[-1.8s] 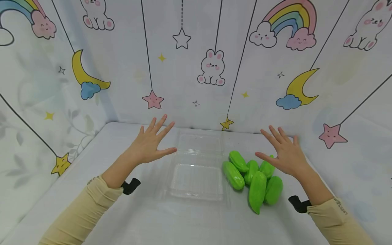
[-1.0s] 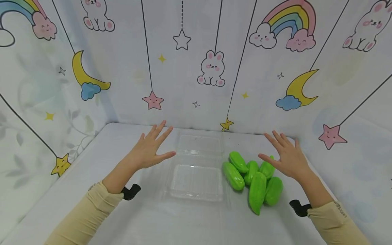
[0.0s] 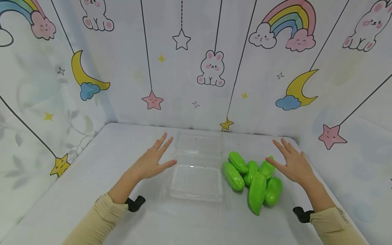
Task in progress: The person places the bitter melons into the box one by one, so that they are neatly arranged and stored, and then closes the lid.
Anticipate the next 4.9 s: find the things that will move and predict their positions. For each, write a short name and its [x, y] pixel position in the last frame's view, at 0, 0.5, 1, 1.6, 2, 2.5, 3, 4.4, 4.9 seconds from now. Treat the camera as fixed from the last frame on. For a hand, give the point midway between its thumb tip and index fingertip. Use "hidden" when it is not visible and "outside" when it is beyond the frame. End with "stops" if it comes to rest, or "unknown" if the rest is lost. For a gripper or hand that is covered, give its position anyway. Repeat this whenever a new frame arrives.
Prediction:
left hand: [174, 150] [173, 154] [173, 157] [173, 160] stops
right hand: [273, 150] [275, 153] [275, 155] [277, 157] [276, 159] [273, 162] [270, 165] [269, 166] [272, 162]

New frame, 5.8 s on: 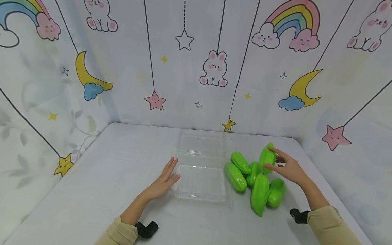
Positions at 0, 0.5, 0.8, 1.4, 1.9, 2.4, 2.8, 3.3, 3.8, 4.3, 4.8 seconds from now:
green bitter melon: [268, 159] [257, 159] [250, 160] [236, 164] [224, 167] [213, 169] [205, 171] [197, 172] [189, 174] [184, 175] [183, 175]
right hand: [270, 157] [258, 157] [251, 159] [236, 163] [224, 166] [211, 169] [203, 170] [194, 172] [186, 173] [181, 176] [178, 177]

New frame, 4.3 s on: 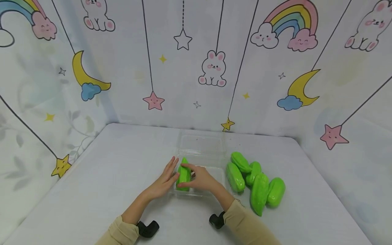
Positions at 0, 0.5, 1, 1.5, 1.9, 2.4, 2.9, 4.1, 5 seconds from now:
right hand: [180, 176] [178, 177] [178, 176] [182, 172] [188, 169] [196, 167] [208, 166] [239, 171] [255, 178]

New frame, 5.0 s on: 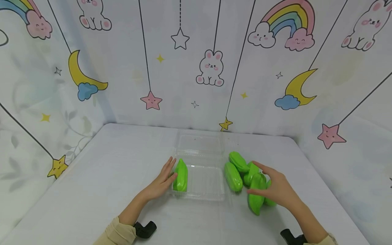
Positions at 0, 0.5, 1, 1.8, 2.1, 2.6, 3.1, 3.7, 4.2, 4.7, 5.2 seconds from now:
green bitter melon: [257, 193] [257, 193] [257, 193] [254, 194] [254, 194] [255, 189] [253, 185] [246, 181] [239, 176] [231, 172] [221, 170]
right hand: [252, 177] [256, 182] [256, 187] [255, 189] [255, 188] [256, 183] [254, 180] [247, 177] [240, 171] [232, 166] [221, 164]

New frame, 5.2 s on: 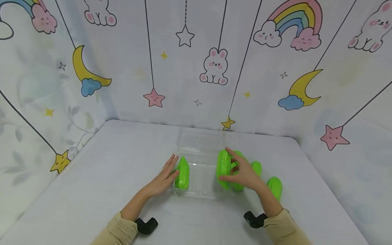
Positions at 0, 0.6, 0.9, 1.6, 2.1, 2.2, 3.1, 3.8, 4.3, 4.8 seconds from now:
green bitter melon: [224, 169] [212, 170] [207, 171] [199, 174] [195, 174] [195, 174] [196, 174] stops
right hand: [223, 163] [212, 164] [207, 165] [198, 168] [196, 169] [196, 169] [195, 169] [198, 169] [203, 166] [208, 163]

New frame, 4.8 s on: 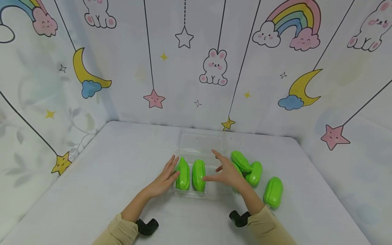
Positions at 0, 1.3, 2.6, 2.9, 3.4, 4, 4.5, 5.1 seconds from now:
right hand: [209, 164] [241, 164] [266, 171] [270, 173] [275, 178] [275, 186] [275, 189] [275, 190]

